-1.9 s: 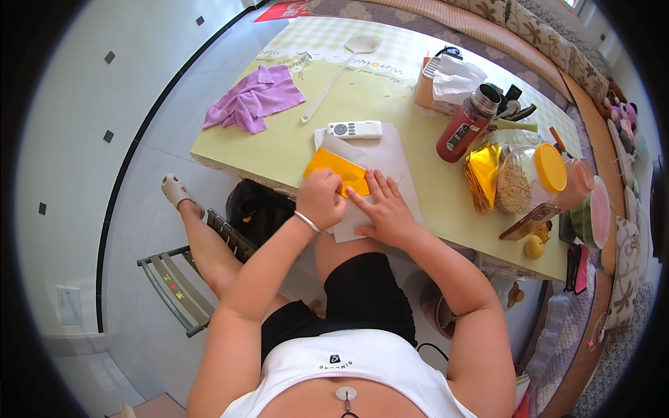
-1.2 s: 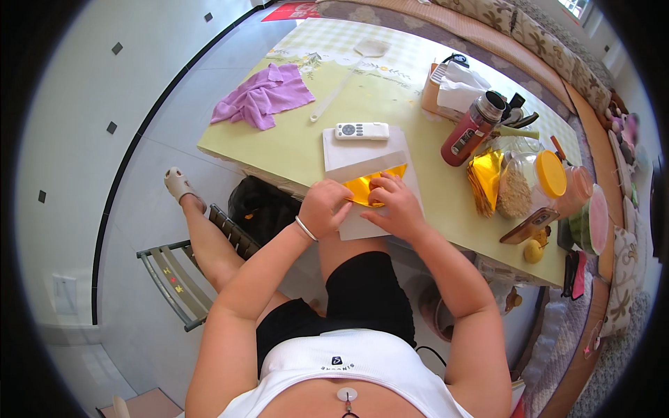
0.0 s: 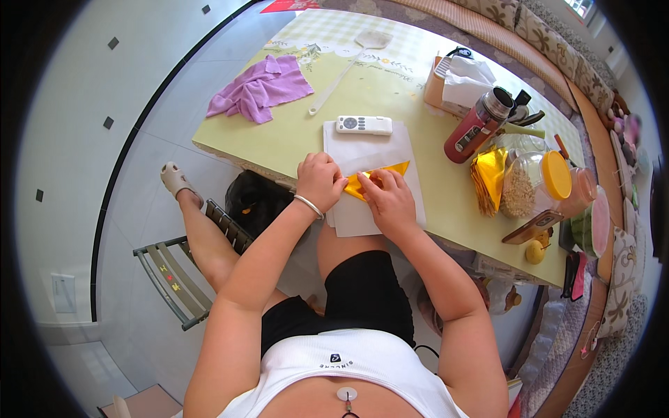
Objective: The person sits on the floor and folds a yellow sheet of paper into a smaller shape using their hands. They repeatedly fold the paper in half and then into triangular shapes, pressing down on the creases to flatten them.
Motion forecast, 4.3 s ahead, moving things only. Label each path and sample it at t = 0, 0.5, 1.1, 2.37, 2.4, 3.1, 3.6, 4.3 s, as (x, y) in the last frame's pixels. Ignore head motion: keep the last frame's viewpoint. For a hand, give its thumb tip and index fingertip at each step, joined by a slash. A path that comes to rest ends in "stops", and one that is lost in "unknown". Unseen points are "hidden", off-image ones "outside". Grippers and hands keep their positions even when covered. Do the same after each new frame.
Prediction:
gold foil paper sheet: (366, 179) (367, 178) (372, 182) (362, 177) (360, 174) (365, 185) (426, 180) (490, 174)
left hand: (344, 181)/(337, 183) (345, 198)/(349, 185) (357, 181)/(346, 154) (325, 184)/(323, 179) (324, 183)/(320, 178) (325, 192)/(326, 183) (384, 201)/(382, 196) (474, 191)/(470, 197)
right hand: (369, 195)/(361, 177) (367, 195)/(362, 176) (394, 168)/(386, 141) (398, 184)/(396, 177) (397, 182)/(396, 176) (403, 195)/(401, 195) (463, 206)/(454, 208) (476, 219)/(460, 225)

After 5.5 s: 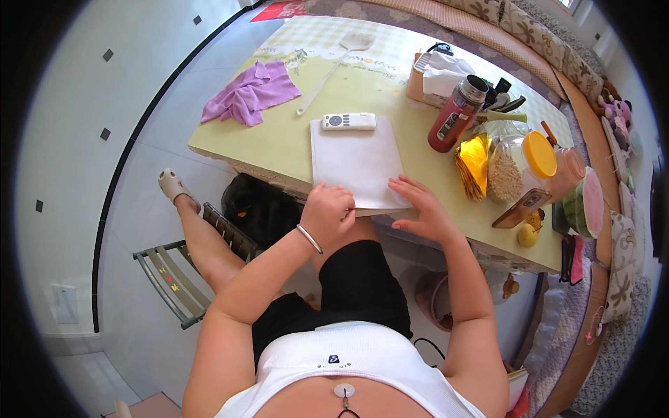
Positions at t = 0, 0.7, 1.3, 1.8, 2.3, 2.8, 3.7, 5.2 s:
left hand: (350, 210)/(349, 208) (323, 166)/(308, 150) (323, 167)/(313, 150) (337, 169)/(344, 158) (350, 171)/(348, 153) (338, 179)/(330, 152) (315, 157)/(318, 148) (329, 177)/(331, 163)
right hand: (396, 218)/(391, 188) (390, 157)/(401, 164) (390, 159)/(401, 166) (394, 161)/(401, 163) (394, 164)/(401, 164) (362, 200)/(378, 161) (390, 156)/(391, 146) (399, 168)/(405, 168)

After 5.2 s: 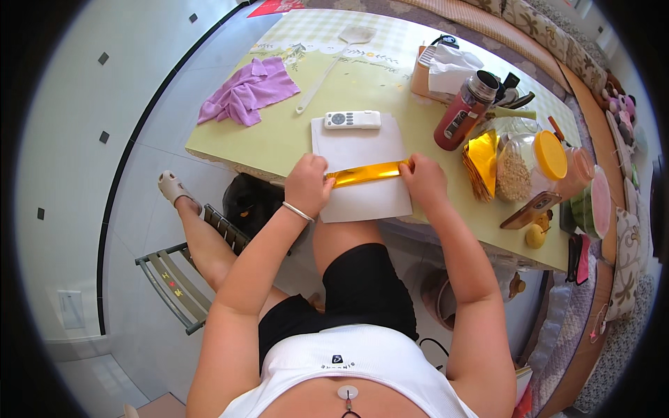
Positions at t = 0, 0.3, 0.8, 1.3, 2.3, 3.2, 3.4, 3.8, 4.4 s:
gold foil paper sheet: (364, 173) (366, 170) (366, 175) (366, 172) (359, 174) (362, 170) (359, 166) (358, 164) (337, 180)
left hand: (332, 178)/(333, 163) (342, 187)/(361, 174) (333, 195)/(334, 176) (361, 181)/(358, 180) (362, 202)/(352, 167) (351, 181)/(345, 178) (349, 174)/(345, 175) (336, 169)/(334, 170) (323, 169)/(341, 172)
right hand: (405, 167)/(411, 167) (372, 196)/(370, 165) (412, 177)/(405, 163) (401, 181)/(398, 173) (372, 195)/(369, 166) (374, 177)/(376, 175) (371, 175)/(372, 173) (390, 168)/(389, 154) (390, 202)/(376, 196)

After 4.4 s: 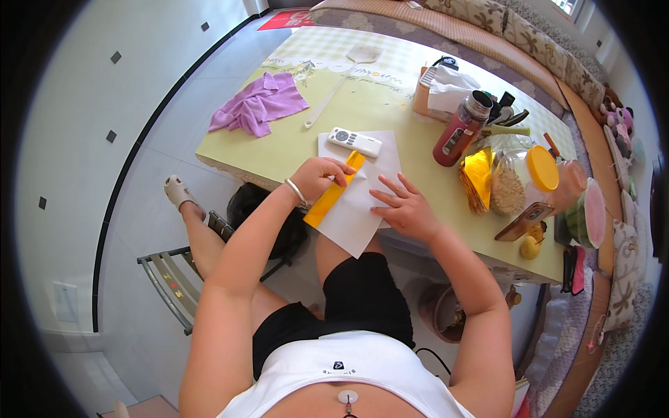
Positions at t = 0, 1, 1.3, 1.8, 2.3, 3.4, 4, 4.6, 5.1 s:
gold foil paper sheet: (340, 192) (356, 192) (353, 190) (353, 181) (354, 179) (352, 180) (356, 175) (350, 171) (346, 168)
left hand: (327, 181)/(344, 185) (331, 212)/(331, 205) (327, 205)/(322, 201) (363, 221)/(351, 187) (368, 220)/(349, 182) (360, 220)/(341, 185) (329, 186)/(332, 173) (358, 197)/(354, 194) (355, 191)/(348, 196)
right hand: (389, 214)/(376, 208) (379, 210)/(381, 207) (380, 190)/(383, 187) (368, 177)/(375, 175) (375, 171)/(383, 171) (362, 214)/(368, 175) (382, 192)/(382, 174) (377, 196)/(382, 193) (365, 204)/(369, 180)

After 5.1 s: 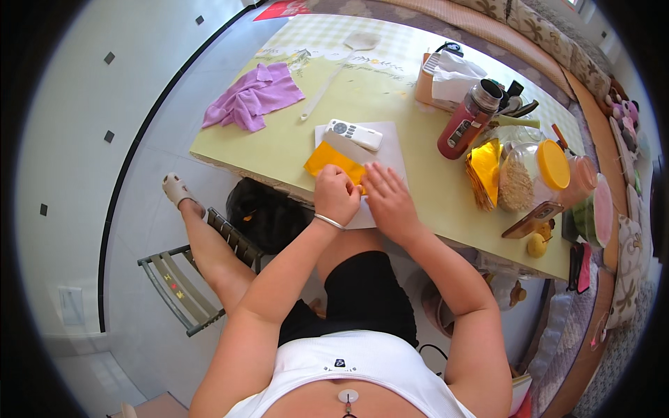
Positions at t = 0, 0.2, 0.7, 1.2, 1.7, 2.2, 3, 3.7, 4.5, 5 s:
gold foil paper sheet: (346, 162) (348, 162) (345, 169) (348, 169) (352, 181) (353, 182) (354, 183) (363, 190) (357, 191) (356, 188)
left hand: (356, 185)/(348, 191) (356, 184)/(349, 190) (308, 187)/(321, 176) (317, 179)/(320, 174) (330, 196)/(328, 188) (334, 186)/(326, 184) (337, 192)/(331, 189) (350, 189)/(351, 181) (323, 192)/(322, 187) (317, 196)/(317, 192)
right hand: (366, 200)/(371, 174) (354, 219)/(364, 180) (365, 231)/(352, 198) (372, 221)/(364, 191) (358, 199)/(366, 196) (361, 198)/(360, 185) (361, 198)/(354, 178) (373, 188)/(362, 168) (398, 197)/(398, 184) (397, 194)/(395, 188)

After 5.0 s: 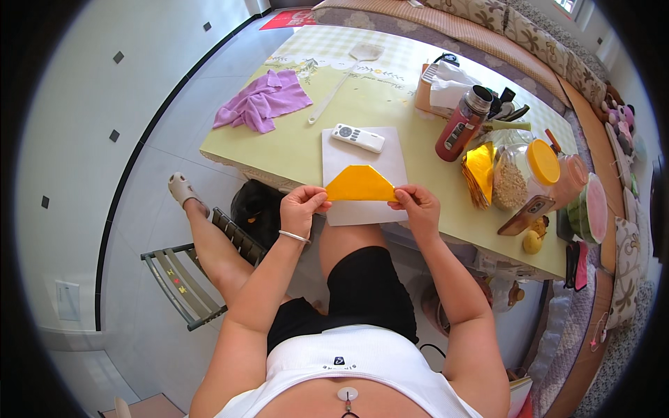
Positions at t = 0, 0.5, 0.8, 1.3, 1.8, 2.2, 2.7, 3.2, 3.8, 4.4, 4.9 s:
gold foil paper sheet: (360, 185) (378, 203) (422, 201) (481, 168) stops
left hand: (322, 193)/(322, 190) (339, 205)/(341, 199) (382, 211)/(381, 210) (470, 188)/(467, 189) (388, 224)/(387, 198) (359, 225)/(359, 204) (357, 225)/(356, 206) (355, 217)/(353, 212) (356, 206)/(349, 205) (330, 172)/(322, 177) (335, 162)/(335, 150)
right hand: (397, 192)/(396, 187) (410, 214)/(408, 215) (471, 201)/(457, 205) (496, 224)/(482, 231) (480, 217)/(473, 222) (391, 208)/(388, 198) (375, 145)/(370, 125) (383, 186)/(380, 179) (401, 208)/(395, 188) (393, 161)/(399, 165) (390, 160)/(401, 165)

